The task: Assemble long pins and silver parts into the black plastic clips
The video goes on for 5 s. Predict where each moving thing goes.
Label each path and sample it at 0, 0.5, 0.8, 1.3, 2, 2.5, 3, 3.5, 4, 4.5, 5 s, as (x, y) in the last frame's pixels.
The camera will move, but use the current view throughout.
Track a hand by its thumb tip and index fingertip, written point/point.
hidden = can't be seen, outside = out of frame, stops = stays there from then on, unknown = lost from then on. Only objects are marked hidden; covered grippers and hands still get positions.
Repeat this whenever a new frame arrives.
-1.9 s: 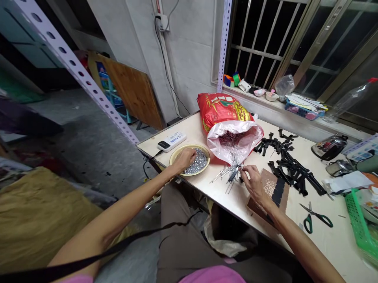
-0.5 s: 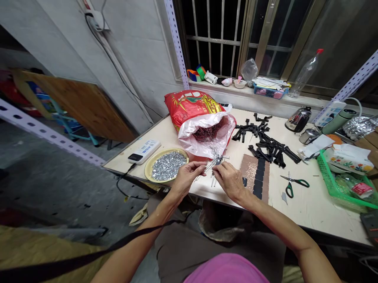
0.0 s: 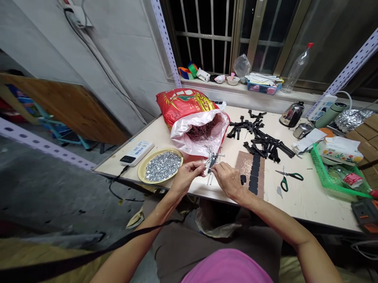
long metal pin: (209, 169) (212, 170) (213, 171) (212, 173) (214, 174) (214, 174) (214, 175) (214, 175) (215, 176) stops
left hand: (206, 166)/(204, 167) (211, 168)/(208, 169) (212, 169)/(208, 172) (211, 170)/(208, 175) (209, 169)/(207, 178) (210, 170)/(207, 178) (211, 169)/(208, 178) (212, 168)/(209, 178) (213, 170)/(210, 180) (214, 171)/(210, 179) (212, 173)/(210, 182)
right hand: (211, 169)/(213, 171) (215, 170)/(216, 173) (215, 172)/(216, 174) (214, 173)/(215, 174) (214, 175)/(217, 178) (214, 177)/(216, 177) (217, 176)/(218, 180) (219, 176)/(219, 180) (218, 175)/(219, 180) (218, 177)/(220, 180) (216, 179)/(220, 181)

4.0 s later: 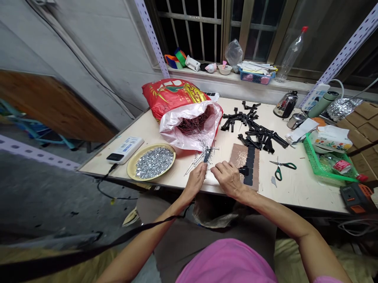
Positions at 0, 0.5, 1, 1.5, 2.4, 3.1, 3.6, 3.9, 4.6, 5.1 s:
black plastic clip: (243, 171) (244, 174) (245, 174) (247, 172) hidden hidden hidden hidden (229, 189) (214, 190)
long metal pin: (209, 169) (210, 169) (210, 171) (213, 170) (216, 176) (218, 172) (220, 174) (219, 173) (216, 164) (220, 159)
left hand: (207, 163)/(204, 173) (208, 164)/(205, 172) (207, 166)/(204, 175) (211, 165)/(207, 175) (216, 172)/(209, 181) (216, 171)/(216, 172) (214, 177)/(220, 172) (216, 174)/(219, 172) (217, 163)/(220, 164) (214, 162)/(219, 162)
right hand: (213, 168)/(214, 173) (212, 169)/(215, 172) (211, 172)/(215, 173) (215, 170)/(218, 173) (215, 176)/(218, 182) (220, 173)/(220, 178) (221, 176)/(223, 182) (221, 174)/(222, 179) (214, 164)/(215, 169) (225, 164)/(219, 159)

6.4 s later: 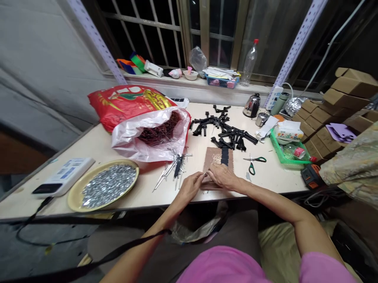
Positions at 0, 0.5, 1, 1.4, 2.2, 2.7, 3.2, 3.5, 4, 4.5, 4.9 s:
green-handled scissors: (253, 163) (251, 162) (253, 161) (226, 177) (221, 178) (222, 179) (220, 177) (221, 178) (222, 178) (231, 167) (249, 165)
black plastic clip: (177, 204) (195, 203) (197, 201) (202, 199) hidden hidden hidden hidden (197, 204) (198, 203) (191, 200)
long metal pin: (207, 171) (212, 173) (213, 170) (214, 173) hidden hidden hidden hidden hidden (212, 176) (205, 175)
left hand: (204, 176)/(205, 180) (215, 178)/(218, 174) (215, 174)/(216, 172) (217, 175)/(215, 175) (217, 176)/(216, 176) (217, 175)/(215, 175) (216, 176)/(213, 176) (216, 176)/(213, 177) (216, 176)/(214, 176) (216, 174)/(211, 178) (210, 174)/(205, 178)
right hand: (207, 172)/(209, 173) (254, 168)/(254, 169) (259, 165)/(252, 154) (231, 184)/(223, 173) (227, 185)/(218, 174) (225, 186)/(217, 179) (225, 184)/(218, 174) (226, 186)/(217, 176) (224, 186)/(217, 177) (235, 175)/(229, 166) (248, 169)/(245, 163)

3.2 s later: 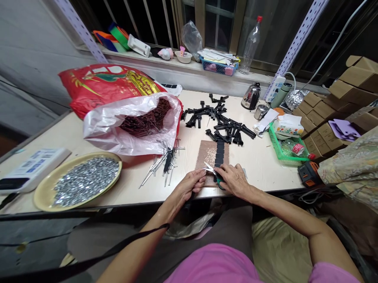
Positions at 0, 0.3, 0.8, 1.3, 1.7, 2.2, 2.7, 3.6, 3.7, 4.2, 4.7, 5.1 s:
green-handled scissors: (216, 175) (216, 176) (217, 176) (227, 164) (248, 162) (251, 163) stops
black plastic clip: hidden hidden (189, 202) (191, 201) (183, 198) (182, 195) hidden hidden hidden hidden hidden hidden
long metal pin: hidden hidden hidden (207, 172) (199, 171) (196, 172) (202, 171) (205, 174) (205, 175) (205, 178) (205, 178) (205, 174)
left hand: (211, 172)/(208, 172) (211, 173)/(208, 173) (211, 173)/(210, 172) (211, 170)/(205, 174) (204, 171)/(199, 174) (199, 174)/(198, 176) (203, 176)/(205, 174) (207, 179)/(210, 174) (206, 180)/(210, 176) (205, 181)/(208, 181) (206, 181)/(206, 182) (206, 178)/(205, 180)
right hand: (221, 181)/(213, 170) (222, 183)/(213, 172) (220, 182)/(213, 172) (232, 171)/(226, 162) (246, 165)/(242, 158) (207, 171)/(205, 174) (203, 167)/(204, 166) (206, 173)/(203, 175) (206, 174)/(204, 173) (205, 175)/(205, 177) (206, 176)/(206, 179) (208, 172)/(205, 171)

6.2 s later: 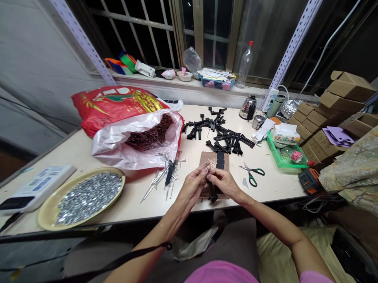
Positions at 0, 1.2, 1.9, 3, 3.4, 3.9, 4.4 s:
black plastic clip: (170, 173) (170, 173) (170, 173) (170, 173) (170, 173) (169, 162) (172, 171)
left hand: (210, 169)/(209, 166) (208, 175)/(211, 173) (207, 174)/(210, 171) (93, 188)/(102, 187) (107, 181)/(112, 182) (103, 182)/(105, 187) (103, 173)/(104, 175)
right hand: (204, 176)/(204, 179) (224, 174)/(224, 180) (226, 172)/(227, 176) (168, 185)/(167, 188) (162, 183)/(162, 185) (161, 184)/(165, 186) (132, 176)/(119, 175)

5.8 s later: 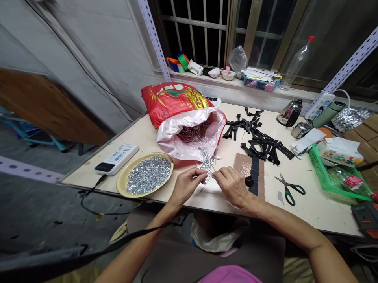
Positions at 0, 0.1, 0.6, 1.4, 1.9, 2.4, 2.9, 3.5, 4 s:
long metal pin: (210, 174) (211, 174) (212, 176) (214, 181) (214, 185) (214, 186) (212, 189) (219, 187) (220, 183)
left hand: (208, 175)/(207, 175) (209, 175)/(208, 175) (211, 177)/(209, 177) (214, 182)/(209, 184) (216, 186)/(210, 187) (215, 190)/(210, 189) (214, 193)/(208, 192) (221, 188)/(214, 189) (220, 185)/(214, 185)
right hand: (213, 174)/(216, 178) (213, 175)/(216, 177) (217, 176)/(216, 179) (220, 179)/(218, 182) (215, 185)/(218, 185) (217, 187)/(217, 188) (217, 190)/(213, 192) (221, 188)/(219, 187) (228, 183)/(224, 184)

